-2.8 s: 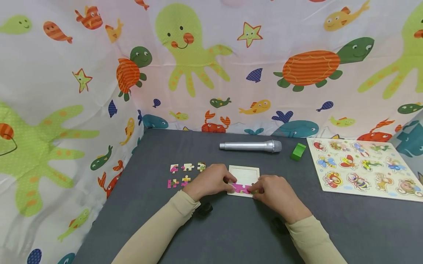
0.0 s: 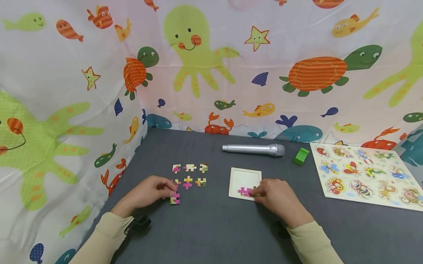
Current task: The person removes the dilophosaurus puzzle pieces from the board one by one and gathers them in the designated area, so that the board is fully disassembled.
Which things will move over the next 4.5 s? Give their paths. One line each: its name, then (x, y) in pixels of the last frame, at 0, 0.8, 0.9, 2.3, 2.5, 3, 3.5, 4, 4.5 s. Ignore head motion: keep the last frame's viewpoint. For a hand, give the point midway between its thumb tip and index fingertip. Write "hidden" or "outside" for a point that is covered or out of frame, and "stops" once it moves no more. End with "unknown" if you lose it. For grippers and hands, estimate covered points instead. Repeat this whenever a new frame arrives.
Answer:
pink edge puzzle piece: (245, 191) (245, 191) (245, 191) (248, 193) (248, 192) (249, 192) (249, 192) (243, 190) (202, 194)
left hand: (178, 191) (174, 192) (174, 192) (244, 190) (245, 191) (245, 189) (247, 187) (241, 185) (203, 190)

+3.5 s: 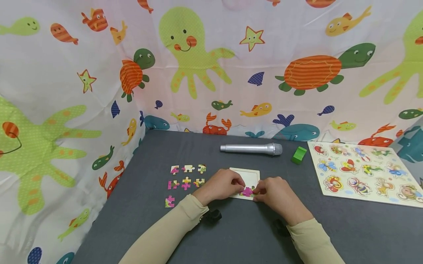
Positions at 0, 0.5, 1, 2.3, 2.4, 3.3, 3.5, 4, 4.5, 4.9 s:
pink edge puzzle piece: (247, 191) (241, 189) (200, 195) (185, 200) stops
left hand: (245, 187) (240, 184) (201, 190) (192, 190) (200, 189) (254, 189) (255, 190) (254, 187) stops

